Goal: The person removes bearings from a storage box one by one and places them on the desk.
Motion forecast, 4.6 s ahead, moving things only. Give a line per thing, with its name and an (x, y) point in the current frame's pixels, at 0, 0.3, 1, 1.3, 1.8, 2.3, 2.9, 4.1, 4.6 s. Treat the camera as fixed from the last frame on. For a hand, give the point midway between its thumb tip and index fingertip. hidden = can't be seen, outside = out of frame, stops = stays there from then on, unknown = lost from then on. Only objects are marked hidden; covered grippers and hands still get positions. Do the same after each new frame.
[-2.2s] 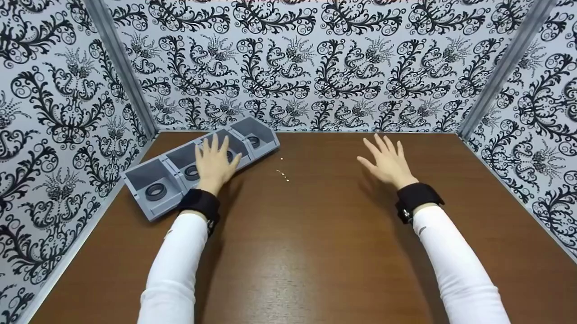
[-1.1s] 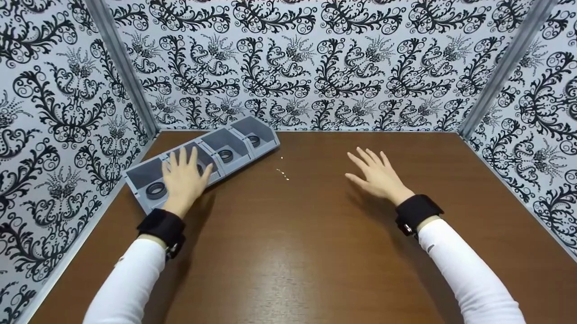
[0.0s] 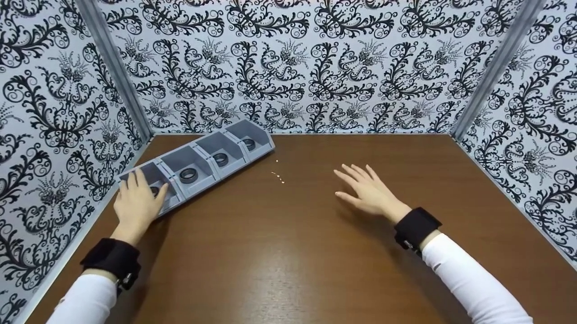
black ring bearing: (248, 144) (248, 144) (248, 144) (248, 144) (248, 144) (248, 144) (248, 144) (256, 148) (261, 151)
left hand: (153, 180) (143, 185) (132, 204) (135, 206) (136, 210) (137, 209) stops

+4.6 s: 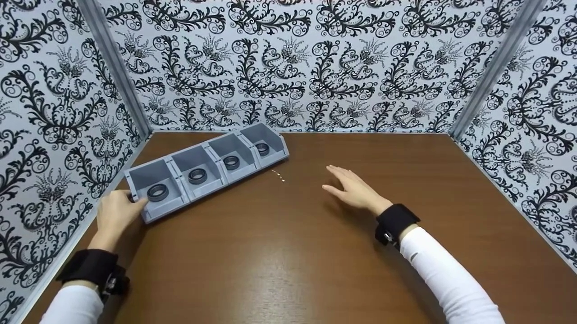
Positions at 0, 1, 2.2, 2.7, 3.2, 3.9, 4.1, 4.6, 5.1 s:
gray four-compartment storage box: (212, 169) (222, 173) (230, 177) (234, 179) (236, 181) (241, 182) (243, 183) (247, 183) (255, 183)
black ring bearing: (261, 149) (274, 156) (284, 163) (289, 166) (291, 169) (297, 171) (300, 172) (304, 172) (311, 175)
left hand: (141, 206) (151, 202) (154, 201) (157, 202) (159, 202) (164, 203) (167, 203) (171, 201) (178, 201)
right hand: (328, 179) (321, 180) (321, 175) (318, 172) (314, 171) (317, 173) (320, 173) (325, 175) (333, 179)

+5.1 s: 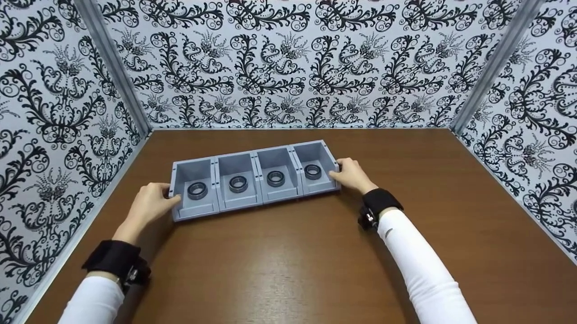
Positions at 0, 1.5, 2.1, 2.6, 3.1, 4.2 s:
gray four-compartment storage box: (255, 180) (278, 178) (288, 178) (296, 179) (302, 180) (312, 184)
black ring bearing: (312, 172) (335, 176) (345, 177) (353, 178) (359, 181) (370, 187)
left hand: (179, 199) (201, 193) (211, 191) (220, 190) (227, 190) (234, 193)
right hand: (334, 175) (357, 181) (367, 182) (377, 185) (385, 188) (395, 194)

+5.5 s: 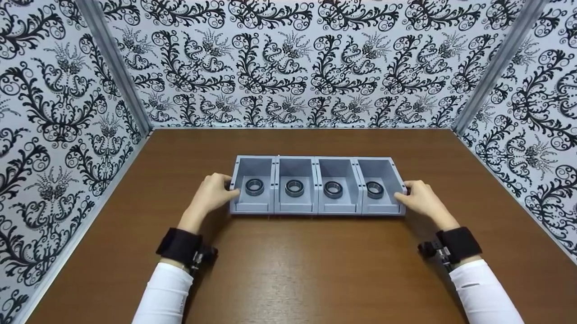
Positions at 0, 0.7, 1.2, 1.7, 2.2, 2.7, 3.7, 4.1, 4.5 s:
right hand: (399, 197) (397, 195) (401, 189) (400, 182) (385, 179) (374, 183) unknown

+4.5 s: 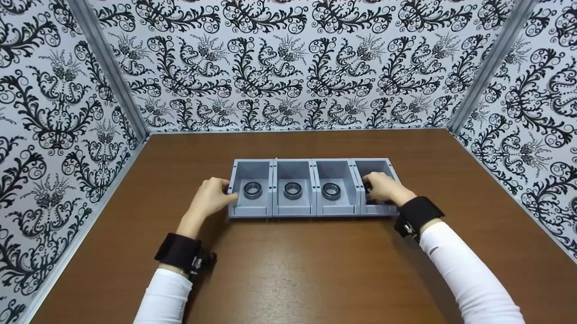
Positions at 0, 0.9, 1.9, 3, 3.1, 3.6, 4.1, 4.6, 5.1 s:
black ring bearing: (369, 188) (370, 188) (371, 184) (373, 175) (373, 175) (373, 173) (376, 172) (382, 174) (385, 177)

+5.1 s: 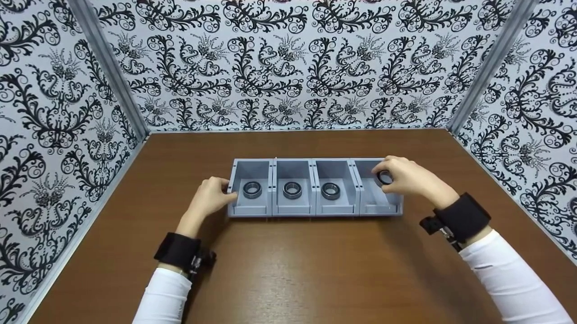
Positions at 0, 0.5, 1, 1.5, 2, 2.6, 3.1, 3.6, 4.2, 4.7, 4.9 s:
black ring bearing: (385, 177) (387, 185) (388, 195) (390, 203) (392, 215) (393, 227) (394, 235) (392, 242) (391, 249) stops
right hand: (380, 184) (382, 190) (382, 200) (386, 209) (387, 221) (387, 233) (390, 242) (386, 250) (385, 258) stops

